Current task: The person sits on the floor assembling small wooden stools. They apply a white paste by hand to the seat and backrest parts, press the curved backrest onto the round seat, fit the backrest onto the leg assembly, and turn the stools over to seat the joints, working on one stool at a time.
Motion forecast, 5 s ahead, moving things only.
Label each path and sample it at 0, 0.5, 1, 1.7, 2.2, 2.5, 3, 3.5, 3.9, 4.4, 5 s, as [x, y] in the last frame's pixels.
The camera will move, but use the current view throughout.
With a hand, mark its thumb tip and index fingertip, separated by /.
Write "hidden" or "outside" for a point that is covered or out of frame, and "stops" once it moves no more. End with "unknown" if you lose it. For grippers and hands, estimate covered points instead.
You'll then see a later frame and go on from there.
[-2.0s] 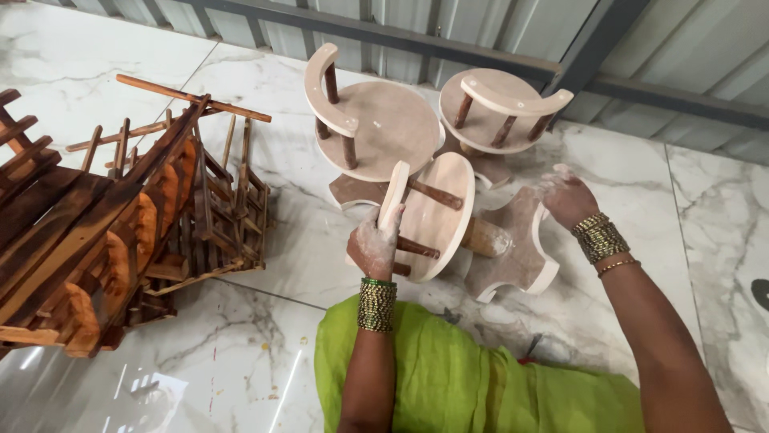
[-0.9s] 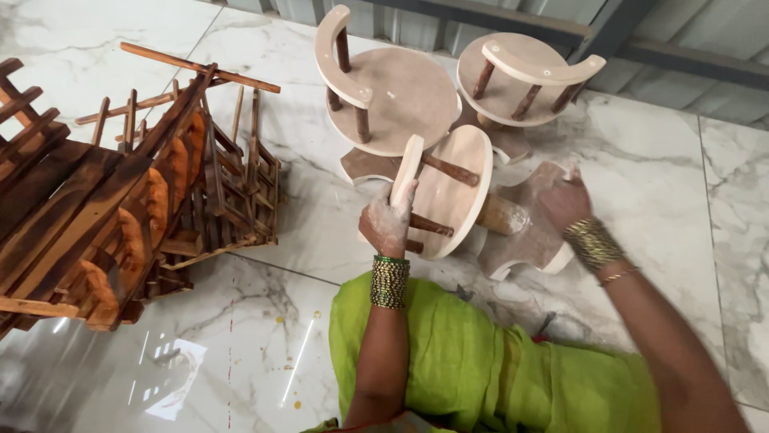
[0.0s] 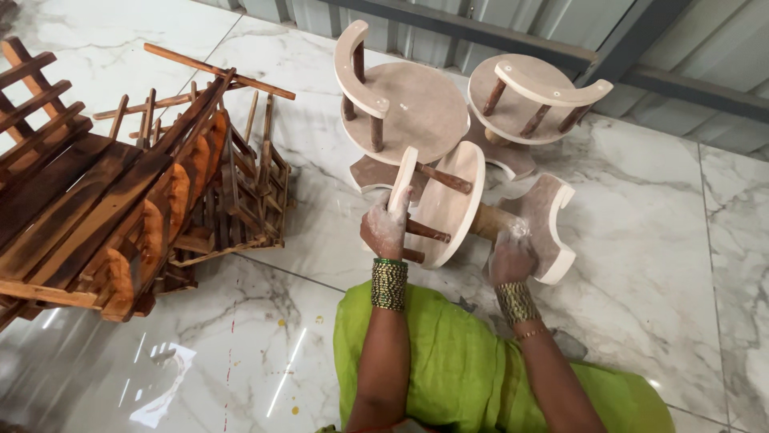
left hand: [408, 188]/[400, 197] [404, 186]/[397, 198] [396, 183]/[391, 192] [397, 184]/[384, 179] [393, 183]/[383, 182] [384, 193]/[387, 186] [377, 192]/[381, 190] [373, 191]/[391, 199] [376, 188]/[393, 196] [364, 184]/[381, 194] [449, 203]/[403, 183]
right hand: [499, 235]/[499, 237] [564, 262]/[557, 248] [547, 242]/[551, 240] [585, 182]/[592, 187] [523, 182]/[548, 177] [547, 183]/[569, 178] [557, 243]/[603, 233] [605, 212]/[603, 205] [568, 206]/[568, 201] [579, 240]/[578, 234] [558, 216]/[550, 207]

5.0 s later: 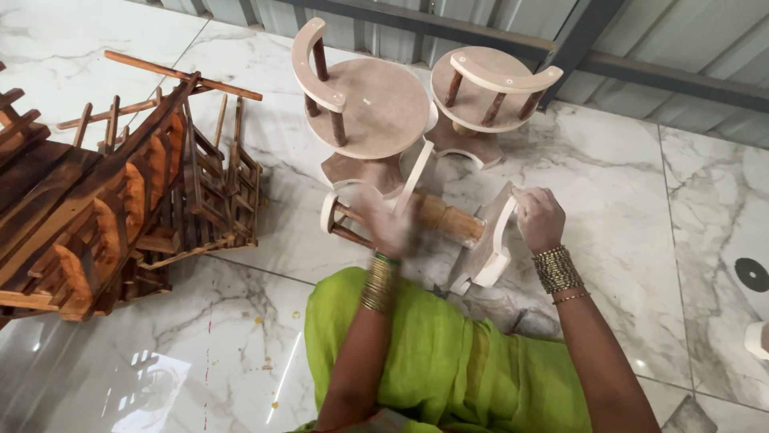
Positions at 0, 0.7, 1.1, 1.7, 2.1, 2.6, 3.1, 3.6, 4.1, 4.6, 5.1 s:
small wooden stool with curved backrest: [423, 210] [422, 208] [424, 208] [424, 208] [426, 208] [421, 205] [426, 210] [433, 191] [430, 207] stops
left hand: [415, 194]/[369, 176] [507, 270]/[483, 232] [508, 272]/[485, 232] [506, 275]/[485, 234] [510, 272]/[484, 232] [494, 231]/[471, 191] [422, 187]/[413, 169] [423, 184]/[408, 167] [475, 239]/[457, 187] [520, 265]/[493, 226] [525, 274]/[496, 225]
right hand: [522, 201]/[514, 193] [511, 250]/[504, 240] [512, 245]/[499, 232] [504, 246]/[499, 239] [514, 248]/[506, 242] [551, 196]/[547, 183] [498, 169]/[512, 193] [513, 171]/[529, 172] [500, 239]/[524, 227] [548, 211]/[545, 191] [520, 188]/[517, 185]

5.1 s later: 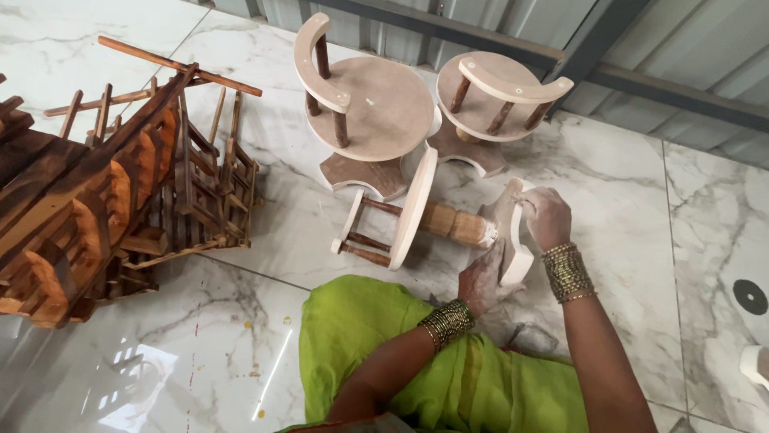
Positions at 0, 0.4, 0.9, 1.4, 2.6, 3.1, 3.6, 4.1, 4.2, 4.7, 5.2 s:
left hand: [524, 287]/[497, 236] [522, 287]/[497, 237] [519, 290]/[497, 235] [494, 257]/[519, 237] [496, 257]/[511, 230] [493, 261]/[506, 223] [436, 207]/[410, 167] [427, 205]/[418, 174] stops
right hand: [523, 200]/[520, 196] [518, 236]/[515, 232] [536, 247]/[532, 241] [518, 300]/[515, 292] [532, 273]/[529, 262] [545, 284]/[549, 282] [549, 179]/[555, 158] [532, 239]/[524, 230] [553, 211]/[552, 206] [539, 215]/[546, 216] [531, 220]/[537, 212]

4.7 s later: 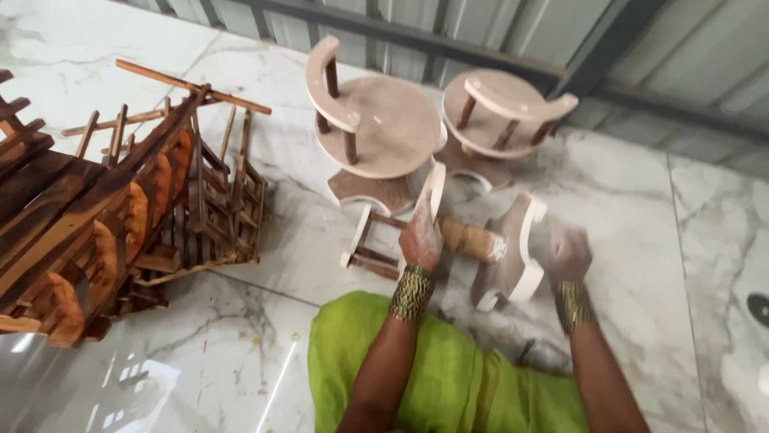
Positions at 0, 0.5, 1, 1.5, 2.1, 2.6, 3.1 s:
right hand: [547, 230]/[554, 231] [539, 235]/[545, 227] [548, 229]/[549, 224] [549, 235]/[549, 228] [550, 204]/[548, 205] [505, 192]/[533, 187] [519, 207]/[539, 205]

